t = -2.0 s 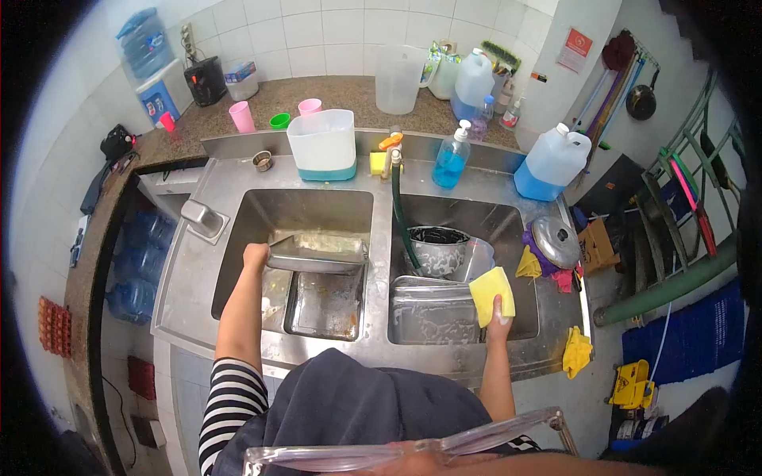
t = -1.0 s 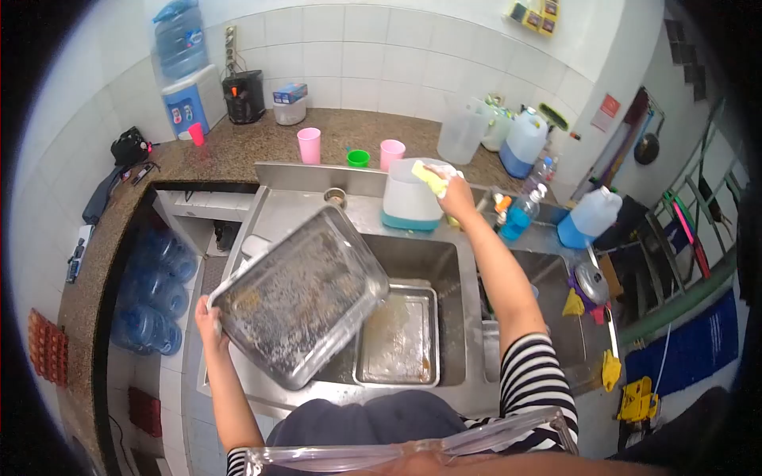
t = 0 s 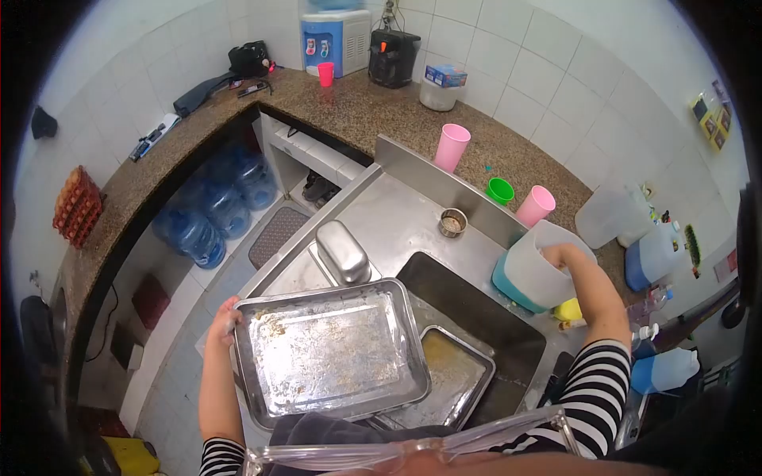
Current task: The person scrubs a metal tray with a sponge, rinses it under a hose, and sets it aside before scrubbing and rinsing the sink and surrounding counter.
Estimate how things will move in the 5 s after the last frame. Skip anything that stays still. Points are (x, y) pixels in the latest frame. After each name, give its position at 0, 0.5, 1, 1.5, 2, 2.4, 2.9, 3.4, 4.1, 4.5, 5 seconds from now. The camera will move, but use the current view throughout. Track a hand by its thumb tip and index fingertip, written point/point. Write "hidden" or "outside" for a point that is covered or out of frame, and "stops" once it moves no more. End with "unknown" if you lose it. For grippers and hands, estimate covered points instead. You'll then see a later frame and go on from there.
yellow sponge: (535, 282) (510, 283) (349, 365) (348, 349) (348, 301) (269, 351) (289, 352) (282, 345) (286, 337) (300, 335) (331, 357)
large metal baking tray: (330, 352) (339, 358) (316, 375) (305, 367) (328, 343) (323, 334) (321, 321) (322, 315) (326, 316) (320, 316) (322, 327)
small rectangular steel pan: (341, 253) (341, 253) (341, 253) (360, 248) (398, 198) stops
left hand: (242, 320)/(241, 308) (263, 303)/(266, 300) (258, 303)/(267, 295) (252, 300)/(254, 296) (253, 323)/(252, 313) (252, 334)/(250, 341) (259, 336)/(255, 343) (257, 318)/(266, 327) (269, 322)/(264, 329) (269, 325)/(265, 327) (266, 337)/(262, 335)
right hand: (549, 264)/(547, 256) (519, 291)/(517, 274) (334, 353)/(340, 334) (332, 271)/(333, 263) (331, 319)/(345, 303) (263, 366)/(261, 353) (275, 363)/(276, 355) (272, 355)/(268, 342) (280, 348)/(277, 337) (290, 349)/(290, 336) (329, 376)/(321, 364)

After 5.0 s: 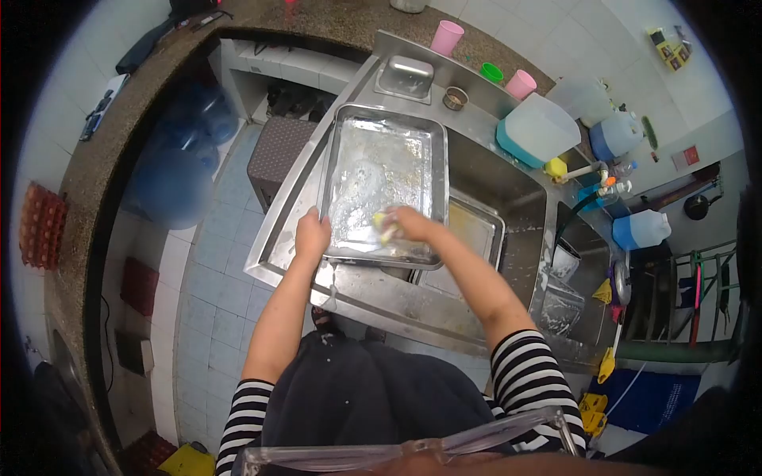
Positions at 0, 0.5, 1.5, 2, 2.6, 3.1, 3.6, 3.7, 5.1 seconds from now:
yellow sponge: (385, 225) (395, 244) (371, 169) (373, 198) (357, 124) (351, 121) (389, 134) (365, 127) (362, 104)
large metal baking tray: (385, 187) (384, 189) (380, 174) (377, 174) hidden hidden (375, 170) stops
left hand: (326, 217)/(319, 219) (318, 223)/(311, 211) (368, 228)/(362, 187) (368, 229)/(354, 185) unknown
right hand: (393, 239)/(383, 231) (409, 256)/(396, 249) (376, 171)/(374, 168) (370, 188)/(378, 189) (351, 130)/(346, 118) (348, 122)/(348, 120) (386, 135)/(388, 134) (362, 126)/(362, 127) (371, 110)/(364, 101)

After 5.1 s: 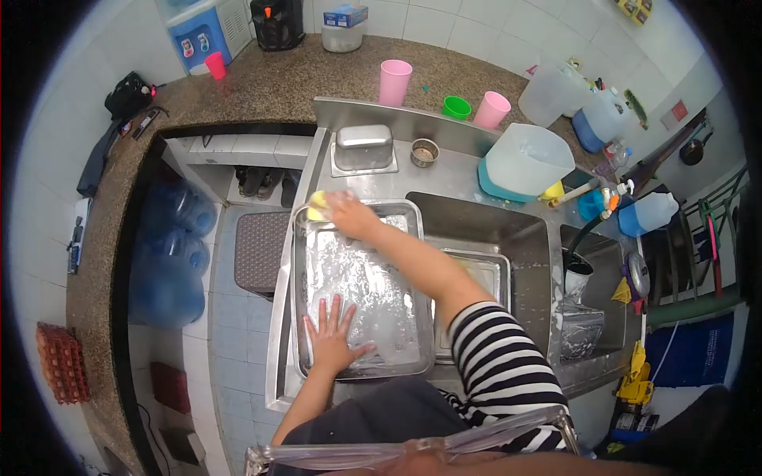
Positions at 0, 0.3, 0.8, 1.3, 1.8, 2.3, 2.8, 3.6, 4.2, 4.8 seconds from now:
yellow sponge: (321, 207) (400, 199) (403, 195) (393, 210) (395, 202) (386, 219) (377, 307) (342, 227) (385, 228) (477, 334)
large metal baking tray: (362, 289) (361, 289) (360, 288) (359, 288) (359, 287) (361, 289) (360, 291) (360, 288) (364, 291) (372, 318)
right hand: (333, 214)/(322, 205) (408, 212)/(406, 205) (395, 195)/(401, 190) (398, 204)/(397, 198) (398, 222)/(395, 200) (384, 242)/(384, 220) (387, 325)/(383, 312) (330, 232)/(334, 232) (381, 240)/(379, 234) (492, 327)/(475, 322)

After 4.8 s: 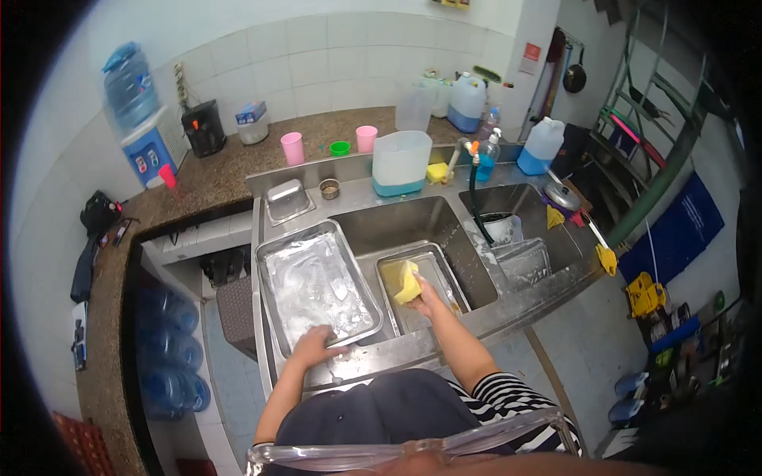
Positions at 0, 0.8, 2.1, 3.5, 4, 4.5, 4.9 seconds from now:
yellow sponge: (407, 283) (428, 213) (425, 178) (457, 202) (591, 209) (604, 220) (579, 247)
large metal baking tray: (317, 289) (374, 213) (379, 248) (338, 235) (506, 202) (540, 207) (521, 226)
left hand: (344, 350)/(334, 339) (391, 217)/(385, 219) (435, 236)/(422, 248) (355, 257)/(344, 244) (487, 218)/(470, 214) (460, 235)/(458, 234) (403, 300)/(398, 303)
right hand: (414, 271)/(402, 276) (428, 230)/(433, 205) (427, 174)/(423, 175) (453, 195)/(451, 196) (583, 202)/(581, 199) (598, 211)/(599, 214) (576, 236)/(576, 242)

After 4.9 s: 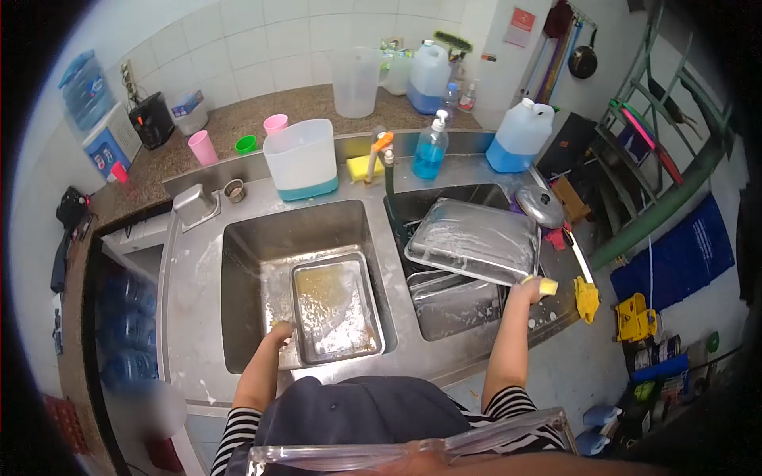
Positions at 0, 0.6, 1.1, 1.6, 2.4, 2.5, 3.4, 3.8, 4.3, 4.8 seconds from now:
yellow sponge: (543, 287) (532, 273) (287, 146) (288, 147) (292, 151) (294, 178) (198, 291) (186, 291) (182, 271) (179, 291)
large metal baking tray: (474, 242) (469, 250) (454, 251) (431, 254) stops
metal tray with orange stains: (336, 308) (338, 311) (327, 300) (307, 280) (269, 293) (252, 301) (187, 319) (189, 314) (189, 302) (188, 302)
left hand: (297, 324)/(295, 324) (309, 355)/(304, 357) (295, 335)/(289, 337) (283, 312)/(283, 298) (238, 300)/(240, 286) (222, 308)/(224, 296) (168, 360)/(162, 353) (171, 359)/(164, 351) (172, 343)/(167, 345) (172, 343)/(169, 346)
right hand: (541, 272)/(541, 279) (522, 272)/(534, 276) (287, 153)/(288, 145) (315, 176)/(312, 173) (311, 156)/(285, 141) (313, 183)/(286, 167) (208, 296)/(196, 282) (185, 303)/(184, 287) (182, 281)/(179, 276) (184, 294)/(183, 290)

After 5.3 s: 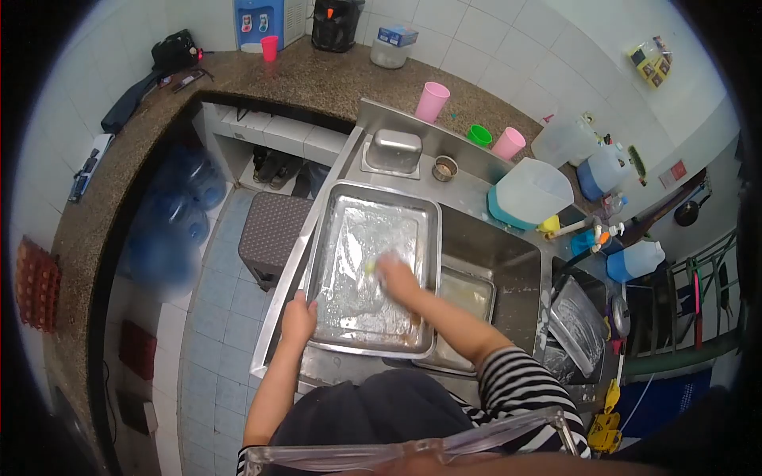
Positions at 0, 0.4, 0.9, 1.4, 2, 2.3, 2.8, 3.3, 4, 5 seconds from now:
yellow sponge: (375, 267) (343, 206) (382, 207) (330, 314) (347, 304) (342, 323) (382, 334) (368, 338) (404, 342) (389, 329)
right hand: (379, 273)/(379, 272) (339, 212)/(341, 208) (379, 212)/(383, 208) (334, 324)/(328, 317) (354, 307)/(347, 304) (343, 331)/(337, 326) (393, 339)/(381, 336) (370, 341)/(363, 338) (411, 351)/(406, 348) (393, 333)/(389, 334)

